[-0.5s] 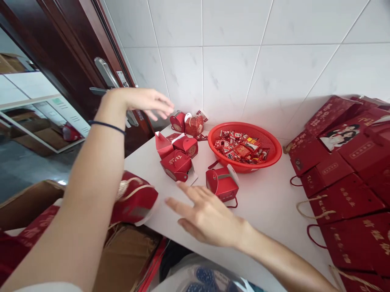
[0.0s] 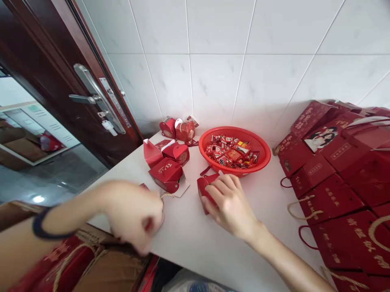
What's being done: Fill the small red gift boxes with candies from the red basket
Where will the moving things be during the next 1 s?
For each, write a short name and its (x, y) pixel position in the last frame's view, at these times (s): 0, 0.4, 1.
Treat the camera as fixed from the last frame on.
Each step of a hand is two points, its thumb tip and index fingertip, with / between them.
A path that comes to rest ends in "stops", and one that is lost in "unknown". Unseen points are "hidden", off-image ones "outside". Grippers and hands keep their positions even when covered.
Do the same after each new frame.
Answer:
red gift box with round gold emblem: (128, 202) (135, 188) (135, 188)
small red gift box with ribbon handle: (208, 191) (214, 193) (222, 194)
right hand: (203, 198)/(207, 199) (214, 208)/(213, 186) (226, 215)/(229, 213)

